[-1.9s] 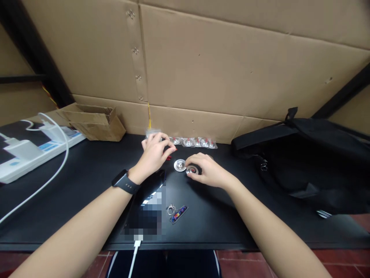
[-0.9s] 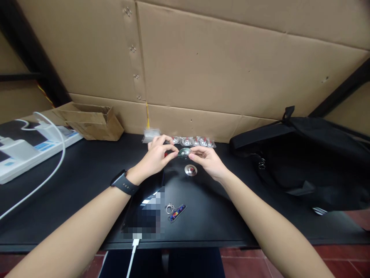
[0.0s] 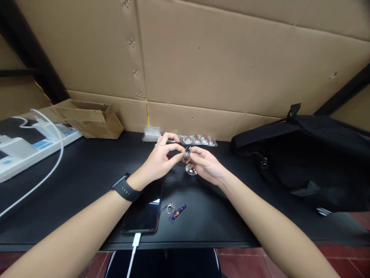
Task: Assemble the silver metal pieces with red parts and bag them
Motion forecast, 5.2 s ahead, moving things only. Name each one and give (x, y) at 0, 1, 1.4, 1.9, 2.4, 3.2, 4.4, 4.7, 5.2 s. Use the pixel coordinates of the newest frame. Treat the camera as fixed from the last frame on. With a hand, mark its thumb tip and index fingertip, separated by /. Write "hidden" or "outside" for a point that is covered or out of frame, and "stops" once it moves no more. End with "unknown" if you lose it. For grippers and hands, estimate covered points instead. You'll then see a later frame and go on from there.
silver metal disc with red part: (191, 169) (191, 169) (191, 169) (191, 169) (191, 169) (191, 169) (189, 155) stops

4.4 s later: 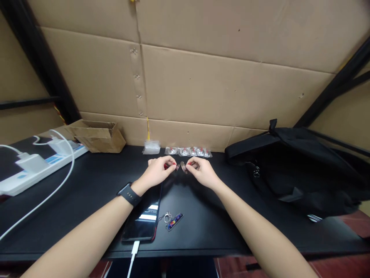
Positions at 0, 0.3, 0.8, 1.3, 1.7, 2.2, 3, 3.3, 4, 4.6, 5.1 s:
silver metal disc with red part: (184, 166) (181, 166) (182, 167) (187, 164) (189, 162) (194, 156) (198, 162) (193, 174) (196, 176) (192, 176) (189, 174)
silver metal disc: (178, 167) (179, 166) (181, 167) (185, 164) (187, 162) (192, 156) (195, 163) (190, 174) (194, 177) (191, 176) (187, 175)
small red part: (175, 166) (176, 166) (177, 166) (180, 164) (184, 162) (189, 156) (191, 165) hidden hidden hidden hidden
small clear plastic bag: hidden hidden hidden hidden hidden (155, 146) (188, 175) (182, 167) stops
left hand: (176, 167)/(176, 167) (178, 165)/(177, 165) (176, 169)/(177, 168) (155, 163)/(152, 163) (148, 160)/(150, 157) (157, 154)/(160, 149) (182, 188)/(186, 184) (182, 188)/(187, 182) stops
right hand: (186, 166)/(186, 168) (182, 165)/(184, 166) (182, 166)/(179, 160) (184, 168)/(183, 157) (188, 163)/(187, 154) (194, 157)/(191, 151) (197, 169)/(194, 157) (197, 180)/(189, 171) (195, 183)/(195, 178) (192, 181)/(195, 176) (191, 180)/(193, 176)

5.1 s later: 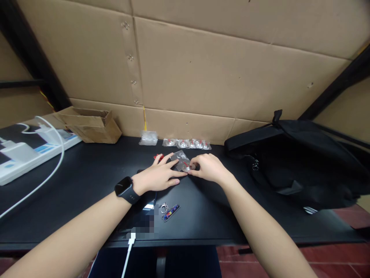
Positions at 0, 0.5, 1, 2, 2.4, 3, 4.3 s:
left hand: (178, 181)/(188, 174) (179, 182)/(188, 176) (178, 183)/(188, 177) (174, 169)/(177, 165) (175, 164)/(174, 164) (172, 160)/(173, 150) (175, 163)/(174, 164)
right hand: (190, 172)/(192, 168) (190, 173)/(186, 167) (187, 168)/(187, 159) (189, 167)/(189, 163) (189, 165)/(190, 165) (188, 162)/(189, 164) (187, 160)/(185, 165)

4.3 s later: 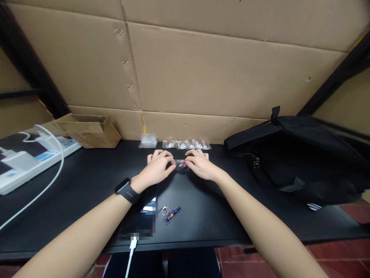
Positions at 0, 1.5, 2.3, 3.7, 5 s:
small clear plastic bag: (180, 164) hidden (193, 144) stops
silver metal disc: hidden (201, 161) (201, 161) (196, 157) (180, 157)
left hand: (175, 165)/(173, 166) (171, 166)/(172, 167) (157, 153)/(157, 155) (168, 154)/(167, 159) (175, 162)/(174, 163)

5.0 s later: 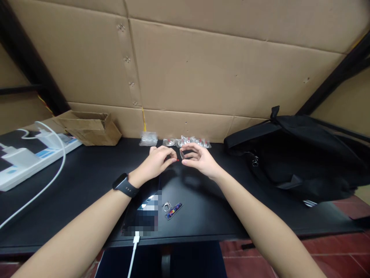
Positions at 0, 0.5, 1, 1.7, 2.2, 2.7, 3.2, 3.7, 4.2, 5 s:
silver metal disc: (182, 154) (180, 154) (177, 154) (182, 158) (181, 167) stops
small red part: (176, 160) (176, 155) (175, 156) (180, 159) (180, 165) (182, 167) stops
silver metal disc: hidden hidden hidden hidden hidden hidden (202, 158) (201, 156) (197, 152) (177, 154)
small red part: hidden hidden hidden hidden hidden (164, 157) (165, 158) (168, 154) (168, 149) (174, 155)
left hand: (176, 159)/(175, 160) (176, 155)/(177, 156) (177, 155)/(177, 156) (179, 156)/(179, 156) (179, 166)/(179, 161) (162, 157)/(163, 156) (163, 157)/(165, 158) (166, 154)/(167, 154) (168, 152)/(167, 149) (177, 155)/(177, 154)
right hand: (183, 164)/(183, 147) (181, 165)/(182, 148) (180, 161)/(183, 154) (181, 159)/(181, 161) (183, 163)/(183, 164) (186, 164)/(186, 164) (201, 162)/(197, 154) (201, 160)/(197, 151) (197, 158)/(195, 148) (179, 164)/(179, 150)

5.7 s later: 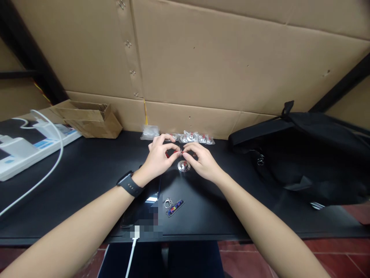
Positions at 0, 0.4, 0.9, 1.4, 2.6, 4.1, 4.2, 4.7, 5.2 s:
silver metal disc: (184, 166) (184, 166) (184, 166) (182, 166) (183, 152) (199, 141) (201, 140) (202, 139) (199, 166)
small red part: (185, 164) (185, 164) (185, 164) (183, 162) (185, 150) (202, 142) (204, 142) (206, 140) (201, 163)
silver metal disc: (182, 153) (181, 157) (176, 159) (177, 155) (180, 152) (197, 141) (198, 140) (199, 139) (196, 167)
small clear plastic bag: hidden hidden hidden hidden hidden (164, 139) (183, 150) (195, 170) (184, 157)
left hand: (179, 152)/(179, 152) (180, 153)/(182, 149) (180, 159)/(179, 159) (174, 153)/(174, 154) (180, 152)/(179, 154) (165, 144)/(168, 139) (177, 157)/(181, 150) (187, 184)/(191, 183) (183, 183)/(192, 174)
right hand: (185, 154)/(184, 155) (185, 157)/(185, 159) (185, 158)/(184, 158) (182, 167)/(182, 164) (185, 152)/(186, 151) (194, 148)/(195, 136) (196, 146)/(197, 135) (198, 146)/(197, 134) (202, 172)/(194, 161)

